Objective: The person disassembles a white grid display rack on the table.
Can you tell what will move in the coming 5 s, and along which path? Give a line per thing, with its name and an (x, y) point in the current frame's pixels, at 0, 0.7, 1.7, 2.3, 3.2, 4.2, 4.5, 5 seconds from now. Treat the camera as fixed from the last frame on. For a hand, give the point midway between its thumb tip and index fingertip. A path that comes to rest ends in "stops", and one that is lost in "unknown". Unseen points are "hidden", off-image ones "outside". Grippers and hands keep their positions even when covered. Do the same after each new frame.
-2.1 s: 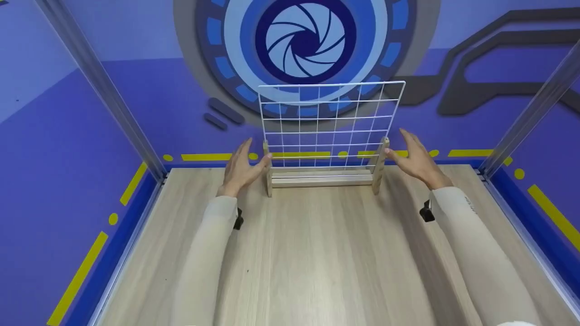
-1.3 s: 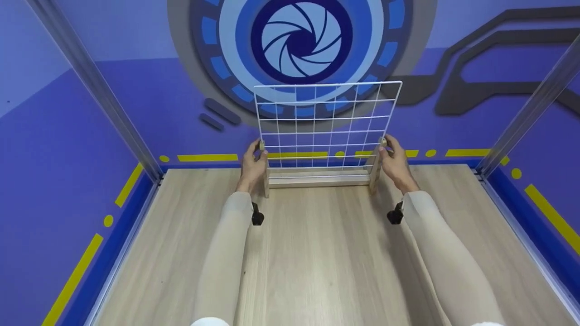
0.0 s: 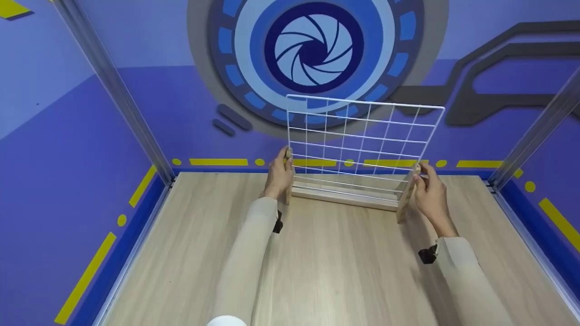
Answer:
white wire grid panel: (355, 152) (369, 157) (393, 168) (407, 174) (422, 177) (428, 179) stops
wooden rack stand: (346, 198) (356, 204) (372, 214) (382, 221) (391, 223) (396, 225) stops
left hand: (293, 156) (306, 156) (327, 157) (339, 157) (356, 153) (364, 151) (362, 153) (373, 162)
right hand: (419, 172) (435, 184) (462, 207) (475, 222) (485, 236) (486, 240) stops

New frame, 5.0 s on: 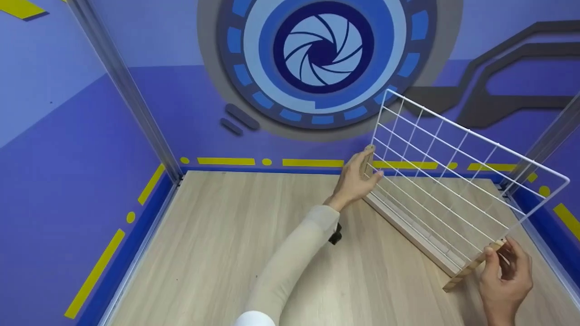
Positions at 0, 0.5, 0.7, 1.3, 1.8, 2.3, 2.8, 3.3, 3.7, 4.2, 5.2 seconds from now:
white wire grid panel: (439, 180) (439, 180) (439, 180) (439, 180) (439, 180) (439, 180) (438, 182) (432, 178) (434, 177) (436, 173) (440, 161)
left hand: (382, 164) (417, 184) (425, 187) (438, 190) (447, 197) (447, 197) (449, 196) (442, 192) (445, 192) (446, 188) (451, 179)

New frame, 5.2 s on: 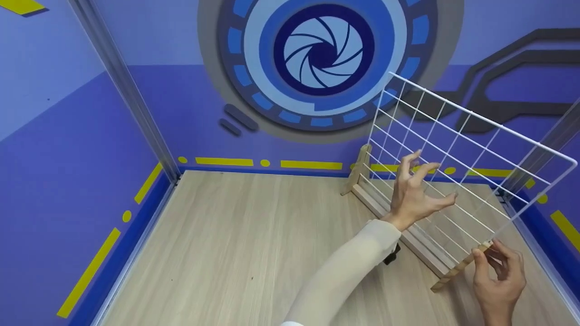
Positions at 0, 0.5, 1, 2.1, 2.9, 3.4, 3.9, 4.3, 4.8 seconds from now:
white wire grid panel: (439, 166) (441, 159) (440, 156) (456, 140) (456, 133) (461, 130) (462, 130) (453, 132) (435, 132)
left hand: (449, 184) (451, 178) (454, 176) (469, 163) (472, 156) (478, 156) (479, 157) (471, 157) (453, 152)

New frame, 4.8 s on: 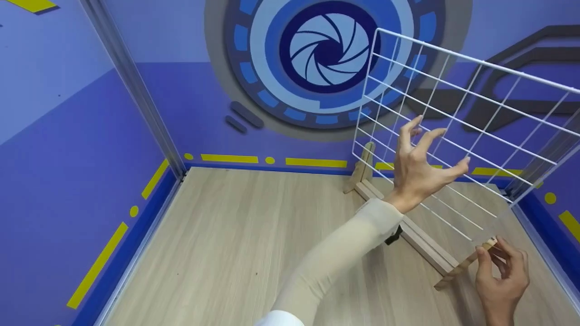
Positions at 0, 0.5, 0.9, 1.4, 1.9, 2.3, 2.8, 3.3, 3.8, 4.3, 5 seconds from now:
white wire grid panel: (440, 129) (423, 133) (407, 135) (387, 135) (368, 137) (351, 141) (330, 146) (310, 151) (297, 155) (286, 162) (268, 177)
left hand: (459, 150) (439, 153) (423, 157) (404, 155) (384, 155) (369, 159) (349, 160) (329, 161) (317, 163) (307, 166) (290, 172)

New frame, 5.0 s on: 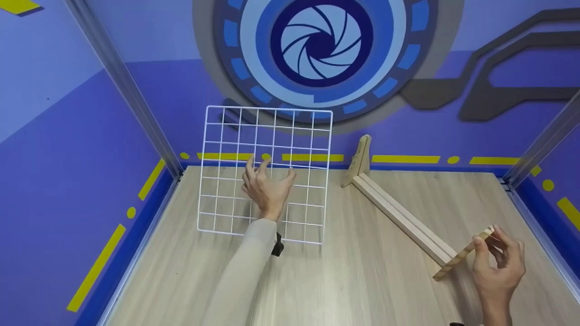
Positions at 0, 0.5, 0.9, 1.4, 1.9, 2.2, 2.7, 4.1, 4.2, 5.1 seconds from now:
white wire grid panel: (264, 174) (265, 179) (265, 182) (266, 184) (267, 185) (267, 185) (266, 187) (267, 193) (266, 193) (267, 199)
left hand: (286, 168) (286, 172) (286, 175) (287, 177) (287, 180) (288, 180) (287, 180) (287, 187) (287, 188) (287, 193)

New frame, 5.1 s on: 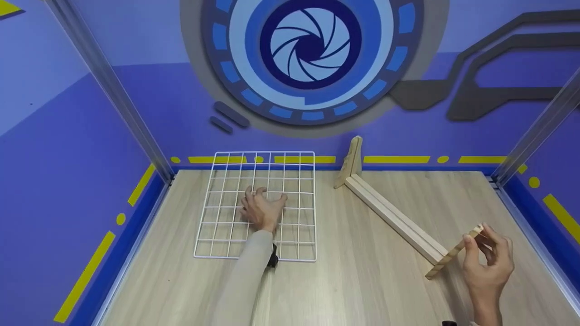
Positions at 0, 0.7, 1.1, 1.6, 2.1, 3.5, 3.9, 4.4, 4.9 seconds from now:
white wire grid panel: (260, 202) (261, 207) (261, 210) stops
left hand: (280, 195) (280, 200) (281, 203) (281, 205) (282, 205) (281, 205) (282, 205) (280, 206) (272, 206)

